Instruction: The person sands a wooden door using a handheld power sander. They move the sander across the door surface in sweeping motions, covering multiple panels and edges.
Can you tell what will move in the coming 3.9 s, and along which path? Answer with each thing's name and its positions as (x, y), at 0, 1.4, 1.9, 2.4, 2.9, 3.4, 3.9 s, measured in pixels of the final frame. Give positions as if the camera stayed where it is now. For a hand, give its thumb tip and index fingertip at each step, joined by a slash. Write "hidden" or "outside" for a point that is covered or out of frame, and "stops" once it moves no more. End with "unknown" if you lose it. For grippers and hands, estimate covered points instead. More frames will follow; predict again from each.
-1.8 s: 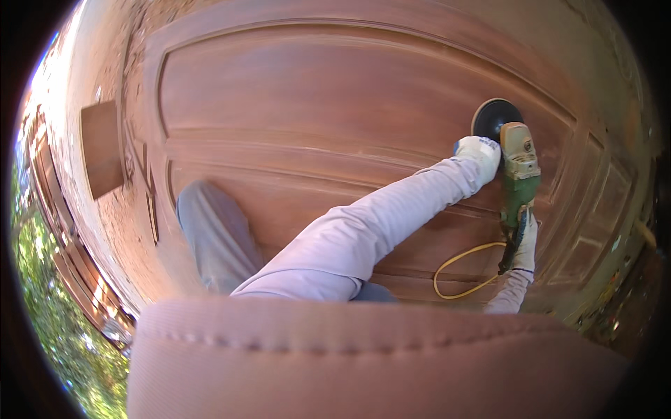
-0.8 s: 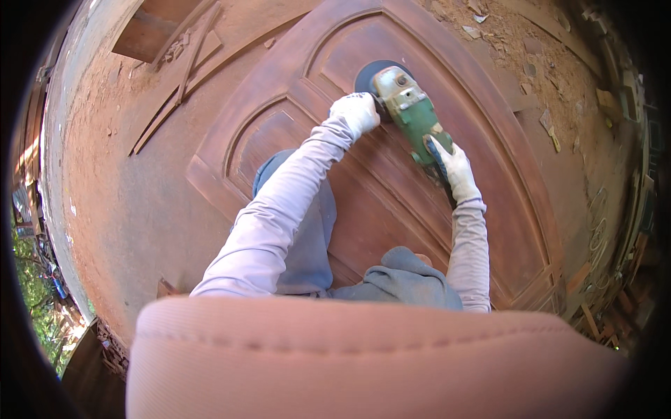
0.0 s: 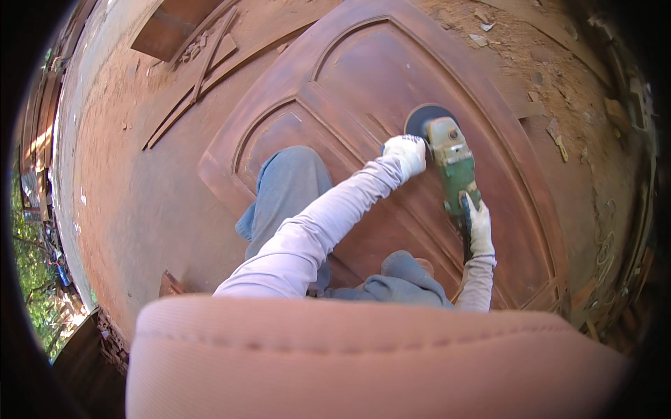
green corded power sander: (453, 162) (376, 187) (326, 115) (373, 164) (444, 256) (412, 204) (336, 108)
left hand: (417, 159)/(415, 158) (341, 174)/(342, 164) (296, 106)/(296, 101) (344, 148)/(342, 142) (426, 234)/(428, 231) (383, 187)/(386, 182) (305, 101)/(304, 97)
right hand: (462, 194)/(461, 193) (373, 223)/(400, 216) (321, 142)/(344, 140) (367, 193)/(385, 193) (436, 279)/(438, 278) (408, 231)/(414, 232) (336, 124)/(358, 127)

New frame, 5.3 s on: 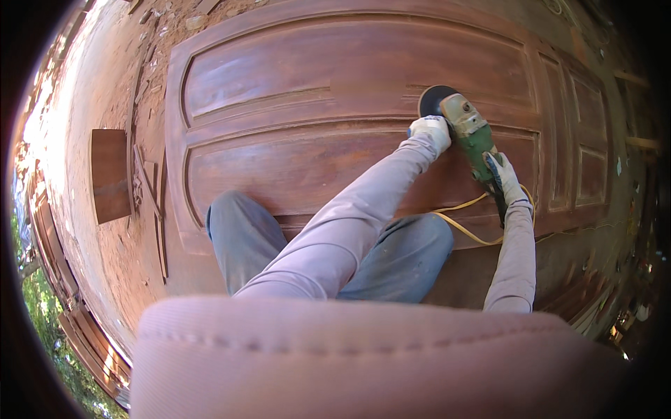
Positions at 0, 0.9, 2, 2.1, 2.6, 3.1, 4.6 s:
green corded power sander: (471, 132) (345, 119) (463, 129) (466, 127) (475, 131) (483, 133) (280, 150)
left hand: (441, 136)/(437, 134) (320, 135)/(314, 137) (437, 131)/(431, 131) (440, 130)/(433, 129) (452, 129)/(449, 127) (462, 126)/(460, 121) (261, 161)/(260, 163)
right hand: (484, 153)/(486, 153) (366, 137)/(389, 127) (477, 149)/(479, 150) (478, 148)/(480, 150) (486, 151)/(487, 154) (490, 150)/(486, 157) (303, 181)/(329, 161)

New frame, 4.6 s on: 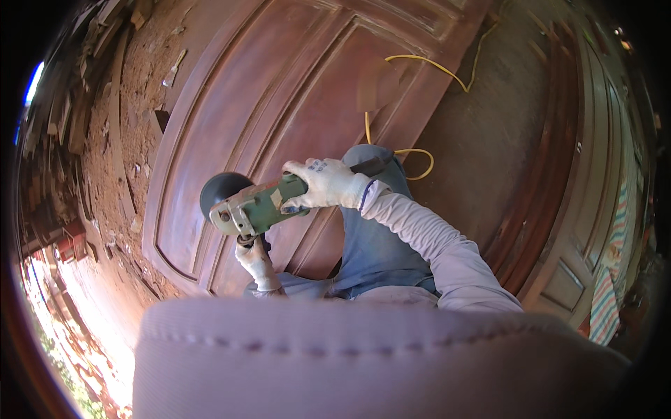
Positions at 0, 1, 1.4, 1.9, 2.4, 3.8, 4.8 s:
green corded power sander: (255, 207) (290, 213) (267, 224) (299, 247) (334, 241) (307, 214) (336, 175)
left hand: (257, 230)/(258, 232) (219, 269)/(214, 260) (221, 261)/(218, 251) (280, 257)/(282, 249) (314, 268)/(314, 268) (301, 235)/(300, 237) (327, 203)/(326, 203)
right hand: (288, 207)/(291, 173) (239, 252)/(252, 233) (251, 267)/(261, 246) (351, 281)/(361, 230) (465, 216)/(460, 205) (339, 225)/(338, 195) (371, 184)/(371, 162)

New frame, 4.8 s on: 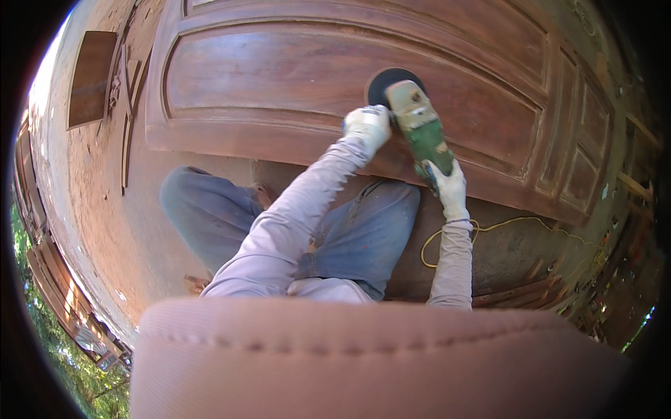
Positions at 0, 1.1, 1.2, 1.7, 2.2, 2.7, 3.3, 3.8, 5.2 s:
green corded power sander: (419, 124) (477, 153) (465, 150) (362, 104) (445, 113) (447, 131) (420, 126) (463, 144) (502, 138)
left hand: (384, 123)/(380, 121) (447, 147)/(447, 144) (436, 144)/(436, 142) (327, 109)/(321, 110) (412, 109)/(409, 109) (414, 123)/(411, 122) (388, 129)/(383, 128) (433, 135)/(432, 134) (480, 128)/(475, 126)
right hand: (427, 164)/(441, 154) (478, 185)/(480, 184) (468, 184)/(472, 181) (378, 137)/(402, 127) (452, 151)/(458, 150) (448, 168)/(454, 166) (433, 164)/(446, 155) (462, 180)/(467, 177) (501, 169)/(499, 172)

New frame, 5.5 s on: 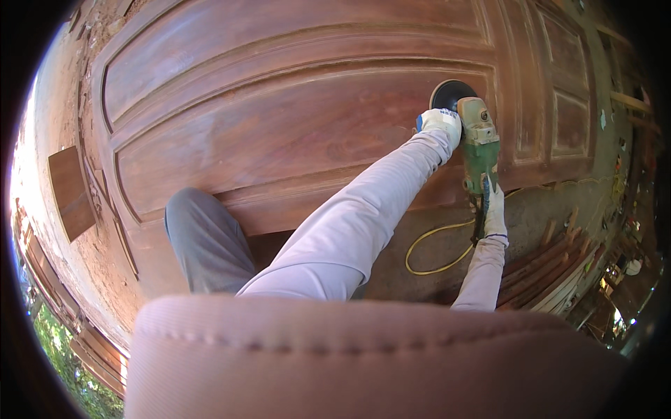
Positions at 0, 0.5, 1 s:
green corded power sander: (479, 141) (392, 135) (429, 158)
left hand: (448, 132)/(446, 132) (355, 140)/(350, 138) (395, 165)/(387, 162)
right hand: (481, 173)/(476, 178) (407, 175)/(423, 160) (442, 193)/(452, 181)

